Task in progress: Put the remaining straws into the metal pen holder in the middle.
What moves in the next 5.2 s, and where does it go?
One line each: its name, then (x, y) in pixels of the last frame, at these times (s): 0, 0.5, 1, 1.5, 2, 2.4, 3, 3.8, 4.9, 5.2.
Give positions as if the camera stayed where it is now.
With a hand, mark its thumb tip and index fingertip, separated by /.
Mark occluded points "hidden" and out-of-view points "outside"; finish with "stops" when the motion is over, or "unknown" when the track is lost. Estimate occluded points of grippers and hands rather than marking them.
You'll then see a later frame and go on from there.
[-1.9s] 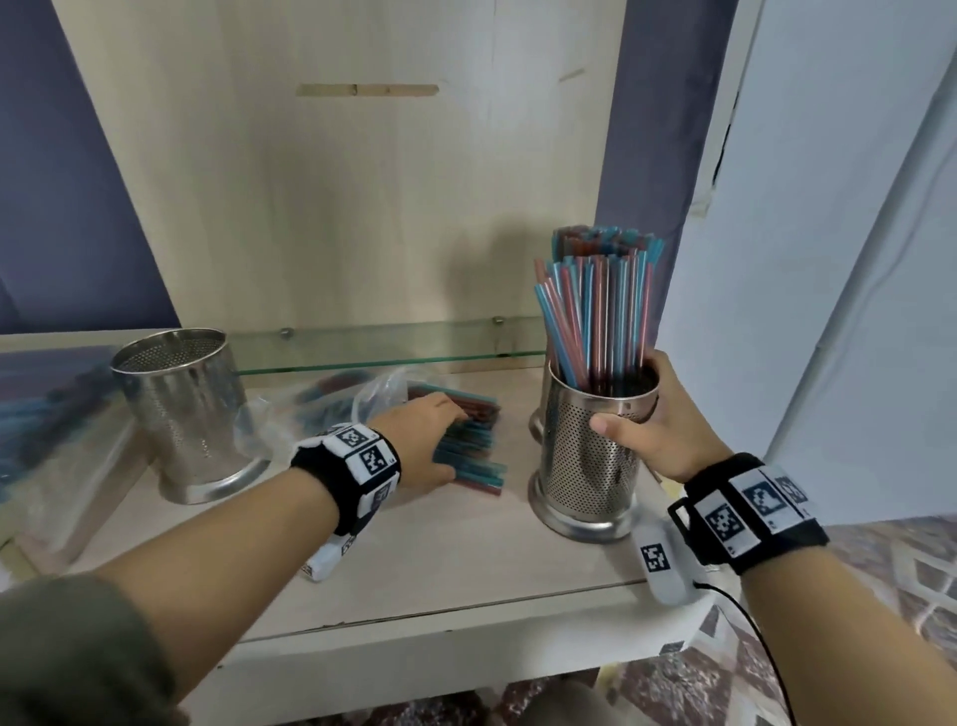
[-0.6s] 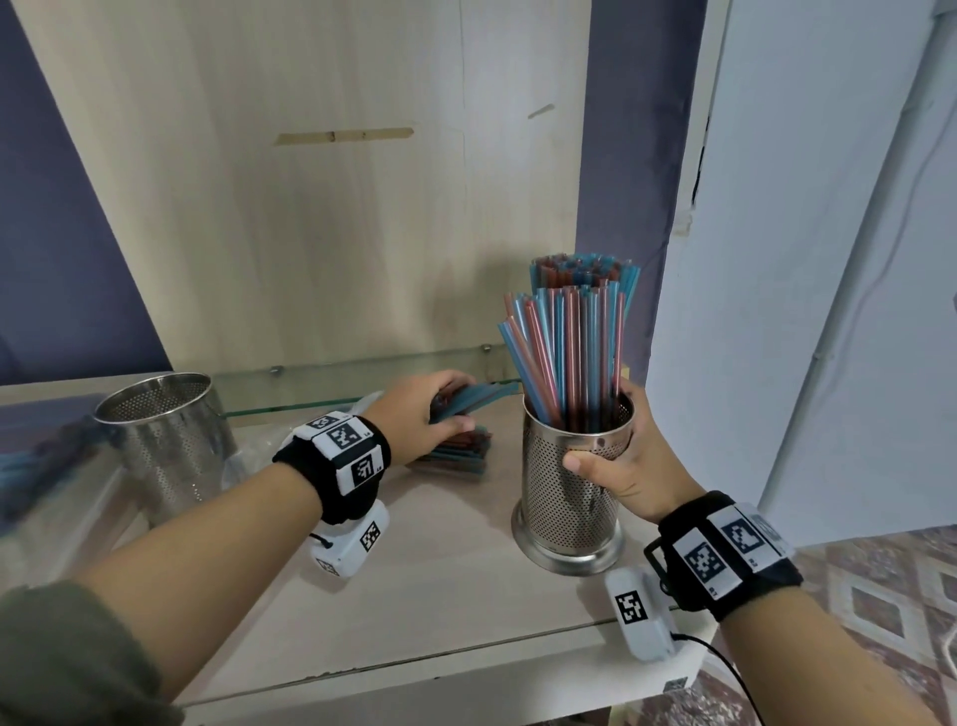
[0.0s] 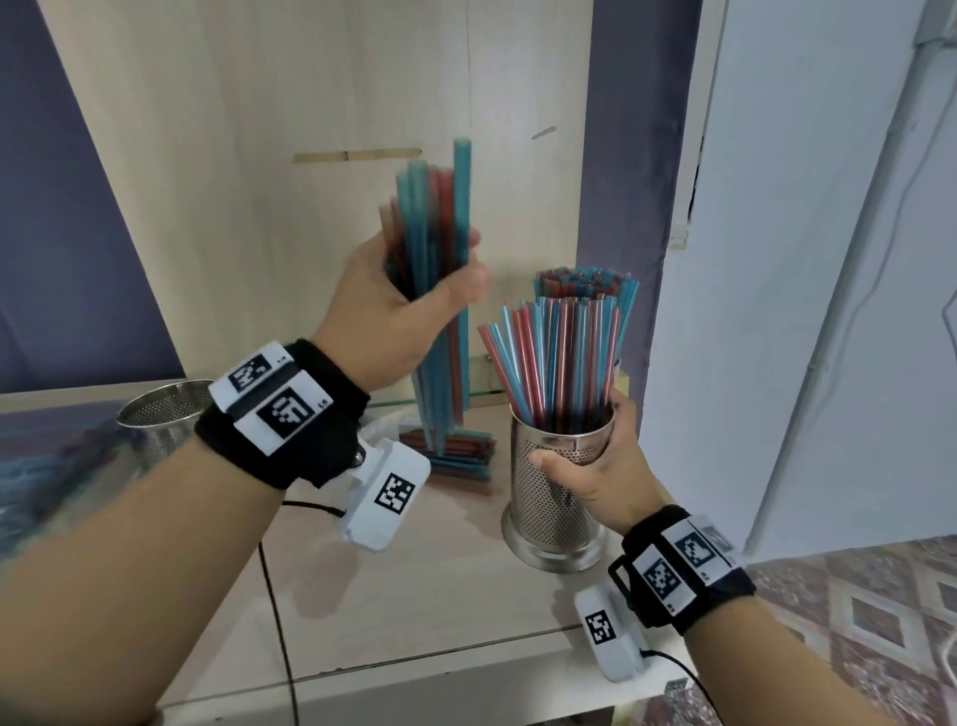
bunch of red and blue straws: (434, 292) (412, 233) (503, 327) (530, 369) (558, 361) hidden hidden hidden hidden hidden
bunch of red and blue straws: hidden hidden hidden hidden hidden hidden hidden (432, 443) (423, 452) (416, 455)
left hand: (495, 261)/(474, 242) (409, 149)/(404, 140) (527, 295)/(522, 288) (566, 353)/(530, 283) (623, 396)/(514, 260) (612, 372)/(530, 256) (593, 387)/(561, 273) (442, 450)/(443, 418) (436, 482)/(446, 444) (424, 488)/(432, 465)

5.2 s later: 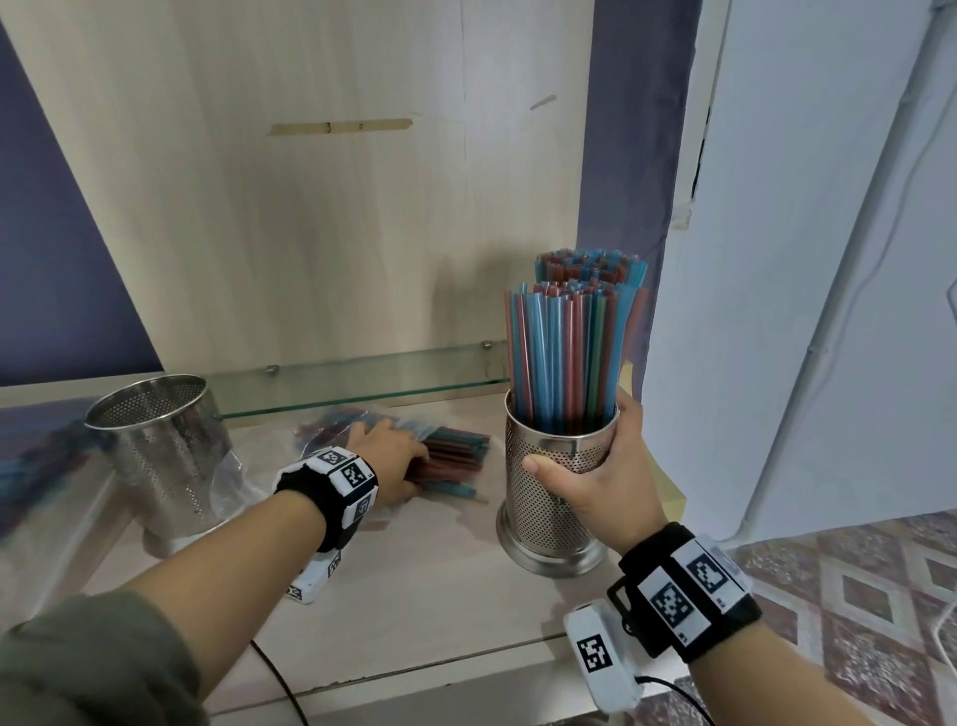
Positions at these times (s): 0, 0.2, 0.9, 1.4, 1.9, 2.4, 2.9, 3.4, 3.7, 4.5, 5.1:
bunch of red and blue straws: (411, 449) (411, 452) (415, 447) (379, 337) (310, 221) (463, 264) (544, 324) (561, 326) (564, 348) hidden hidden
clear plastic bag: (299, 454) (299, 454) (322, 457) (339, 459) (331, 492) stops
left hand: (420, 484)/(428, 459) (420, 487)/(431, 462) (427, 469)/(440, 441) (425, 341)/(412, 341) (324, 131)/(314, 149) (484, 179)/(460, 194) (600, 303)/(560, 279) (603, 351)/(559, 181) (588, 354)/(592, 278) (429, 428)/(423, 423) (435, 500)/(457, 462)

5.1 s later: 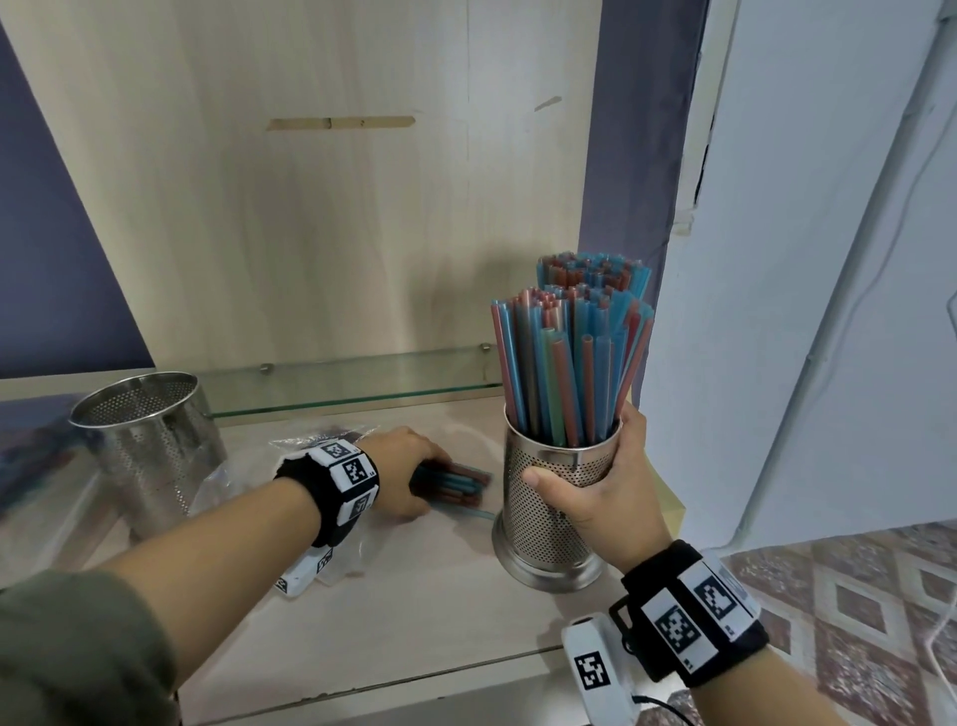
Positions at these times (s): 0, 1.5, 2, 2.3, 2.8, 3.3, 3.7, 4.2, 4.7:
bunch of red and blue straws: (426, 479) (417, 367) (362, 257) (328, 136) (453, 199) (482, 271) (480, 274) (532, 296) (516, 329)
clear plastic bag: (307, 479) (369, 468) (378, 531) stops
left hand: (429, 505)/(453, 466) (452, 389)/(443, 348) (410, 203)/(391, 198) (367, 53)/(356, 67) (506, 113)/(508, 121) (514, 196)/(501, 216) (497, 193)/(484, 213) (583, 260)/(558, 267) (556, 287)/(546, 296)

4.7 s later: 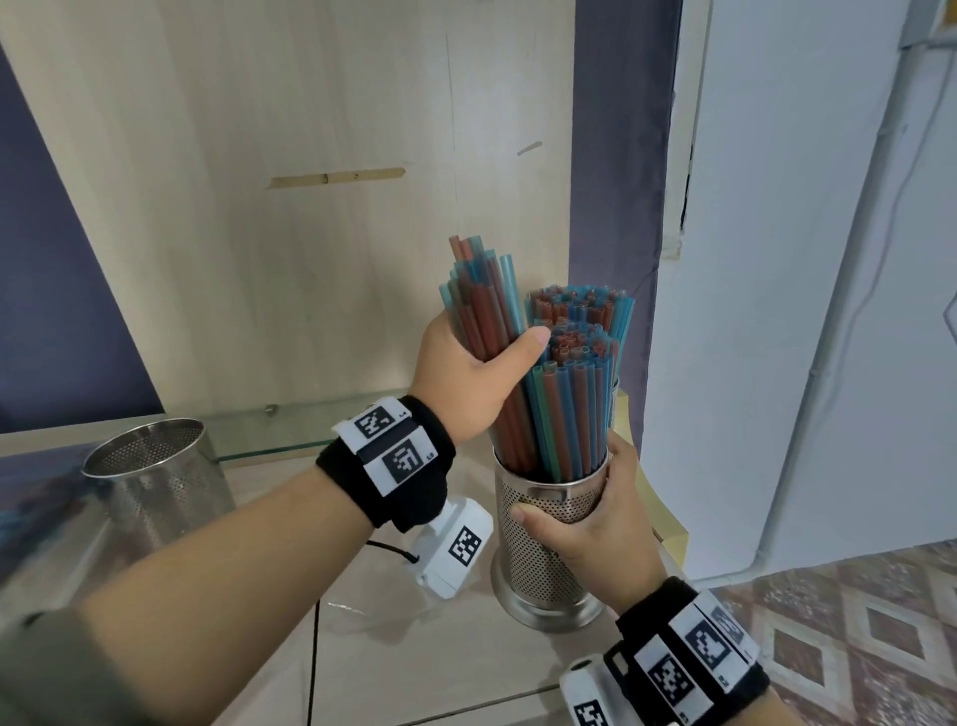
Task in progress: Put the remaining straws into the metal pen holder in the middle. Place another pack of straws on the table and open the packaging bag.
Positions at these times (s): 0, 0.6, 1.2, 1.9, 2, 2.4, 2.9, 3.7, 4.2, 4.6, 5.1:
perforated metal pen holder: (549, 543) (549, 547) (618, 543) (626, 525) stops
perforated metal pen holder: (163, 486) (163, 486) (163, 486) (163, 486) (163, 486) (38, 584) (86, 572) (287, 583) (405, 527) (420, 519) (429, 507)
bunch of red and blue straws: (501, 367) (512, 391) hidden hidden hidden hidden hidden hidden hidden hidden hidden
clear plastic bag: (392, 576) (392, 576) (392, 576) (392, 576) (392, 576) (357, 535) (398, 488) hidden hidden hidden hidden
plastic pack of straws: (42, 509) (42, 509) (42, 509) (42, 509) (42, 509) (42, 509) (42, 509) (42, 509) outside outside (265, 383)
left hand: (537, 325)/(528, 334) (537, 330)/(529, 321) (413, 559)/(396, 477) (319, 484)/(286, 426) (272, 470)/(228, 420) (207, 480)/(122, 436) (248, 496)/(181, 443) (366, 572)/(347, 461) (161, 498)/(68, 472) (63, 498)/(63, 481) (162, 247)/(164, 255)
right hand: (511, 516)/(583, 421) (508, 519)/(581, 427) (583, 518)/(658, 425) (361, 659)/(409, 529) (341, 648)/(368, 529) (378, 579)/(372, 510) (375, 537)/(410, 482) (334, 504)/(397, 413) (400, 471)/(469, 398) (404, 474)/(465, 399) (417, 466)/(473, 397)

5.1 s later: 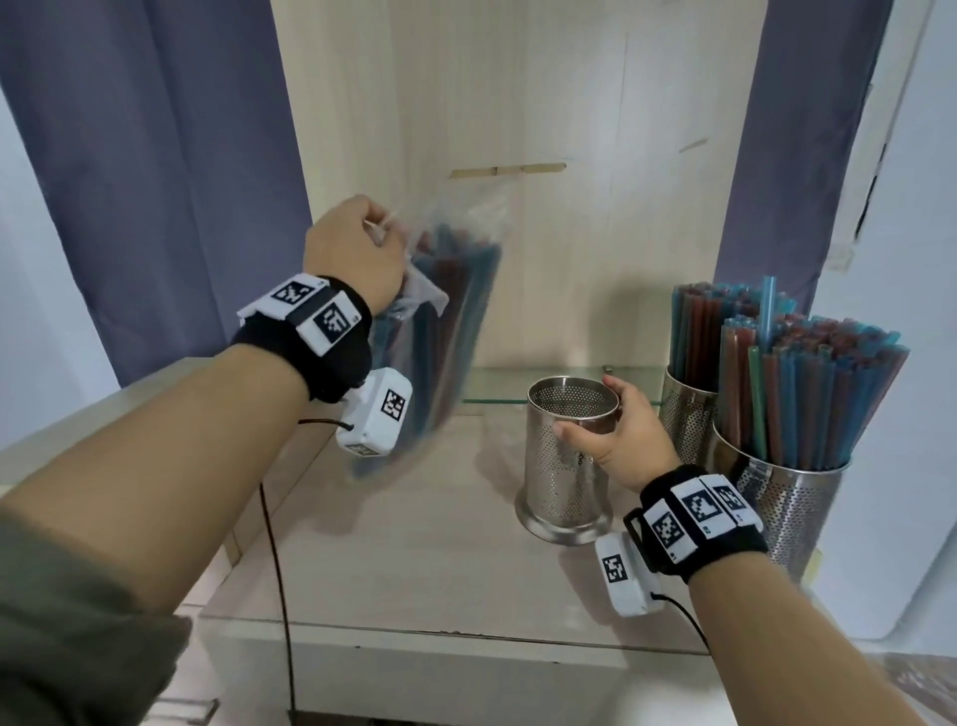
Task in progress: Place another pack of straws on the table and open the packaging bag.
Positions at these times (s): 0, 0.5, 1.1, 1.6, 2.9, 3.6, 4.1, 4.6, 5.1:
plastic pack of straws: (426, 341) (460, 376) (466, 424) (466, 439) (471, 443) (467, 448) (467, 450) (460, 449) (457, 449)
left hand: (394, 219)/(392, 225) (399, 258)/(398, 264) (418, 270)/(421, 281) (458, 304)/(453, 325) (499, 298)/(491, 338) (492, 325)/(498, 340) (473, 317)/(477, 338) (465, 303)/(477, 330) (456, 301)/(465, 317)
right hand: (551, 429)/(606, 378) (552, 426)/(608, 377) (548, 423)/(607, 376) (667, 331)/(743, 290) (495, 326)/(487, 320) (521, 323)/(513, 307) (497, 321)/(510, 312) (490, 322)/(502, 316) (491, 325)/(497, 326)

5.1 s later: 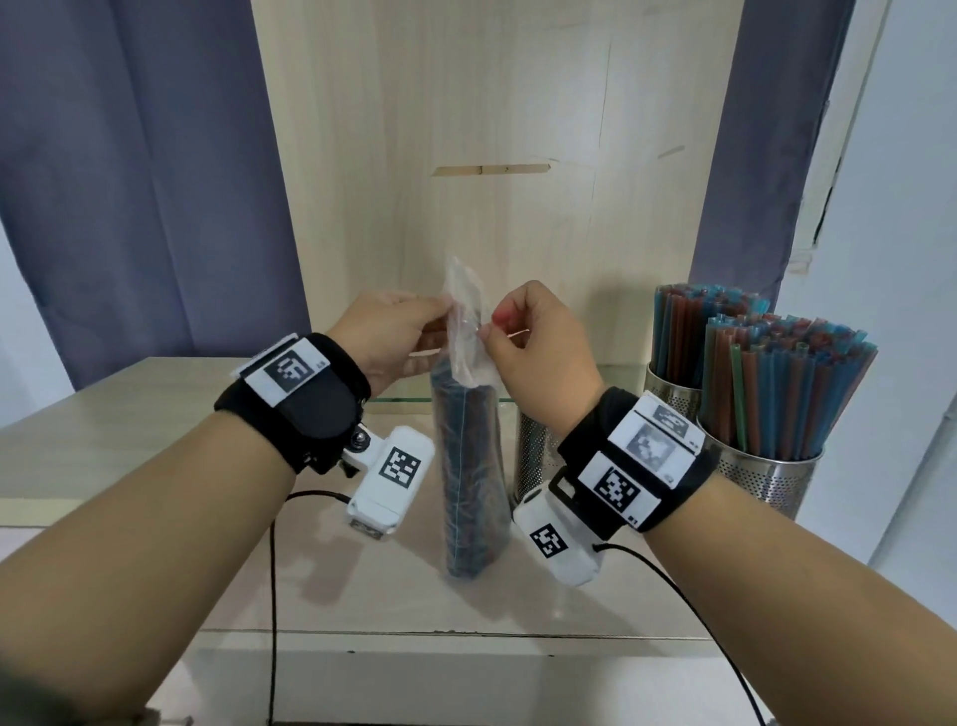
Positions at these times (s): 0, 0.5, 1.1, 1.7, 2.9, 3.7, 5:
left hand: (451, 299)/(461, 314) (470, 288)/(479, 296) (475, 304)/(483, 307) (487, 311)/(492, 317) (482, 303)/(485, 317) (463, 287)/(476, 307) (468, 331)/(482, 338)
right hand: (487, 323)/(495, 324) (468, 283)/(483, 319) (473, 302)/(491, 313) (485, 309)/(503, 325) (494, 313)/(496, 336) (492, 303)/(504, 335) (525, 321)/(519, 334)

